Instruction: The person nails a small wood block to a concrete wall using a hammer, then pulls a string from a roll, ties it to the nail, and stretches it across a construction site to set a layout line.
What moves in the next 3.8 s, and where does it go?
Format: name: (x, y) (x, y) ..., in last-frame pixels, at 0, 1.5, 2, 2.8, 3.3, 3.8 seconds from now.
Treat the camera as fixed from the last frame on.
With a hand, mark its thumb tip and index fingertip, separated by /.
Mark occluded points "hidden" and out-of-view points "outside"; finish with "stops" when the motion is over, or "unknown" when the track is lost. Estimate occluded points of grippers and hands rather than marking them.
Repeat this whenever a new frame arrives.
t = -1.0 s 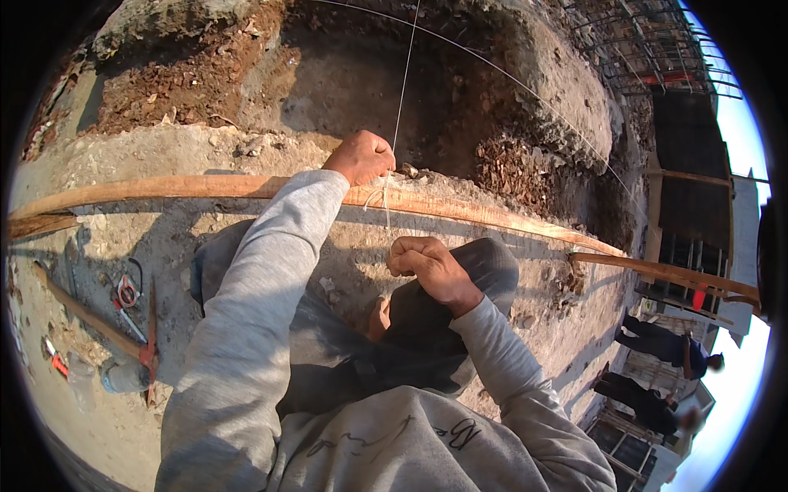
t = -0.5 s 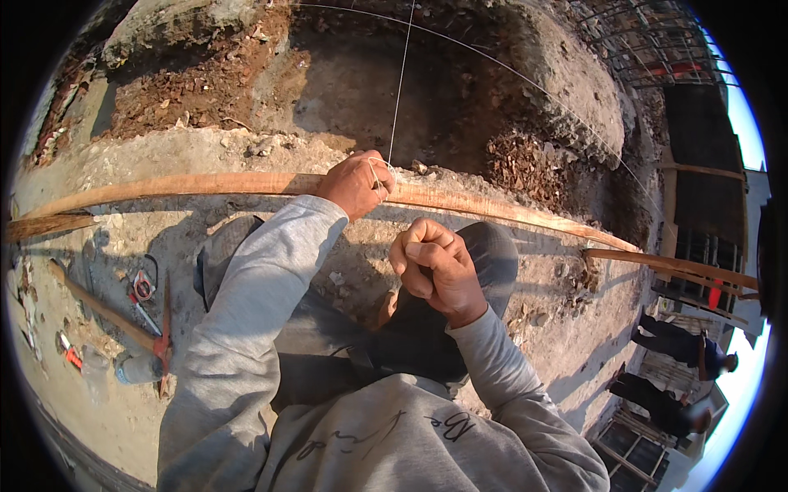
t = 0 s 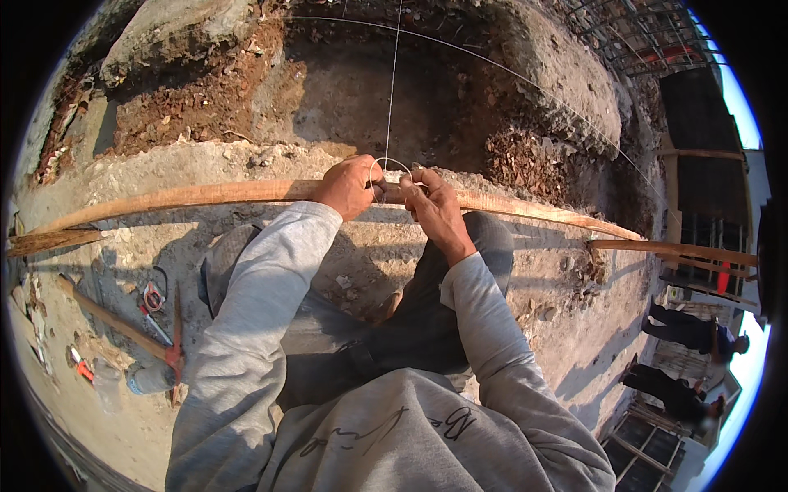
white layout string: (388, 160) (387, 166) (387, 164) (386, 167) (391, 161) (392, 177)
left hand: (380, 189)/(380, 184) (373, 167)/(370, 169) (369, 169)/(367, 170) (373, 171)/(372, 173) (378, 168)/(375, 173) (156, 284)/(145, 282)
right hand: (406, 182)/(405, 189) (391, 174)/(393, 174) (388, 173)/(390, 177) (390, 176)/(391, 180) (397, 185)/(397, 182) (415, 219)/(410, 216)

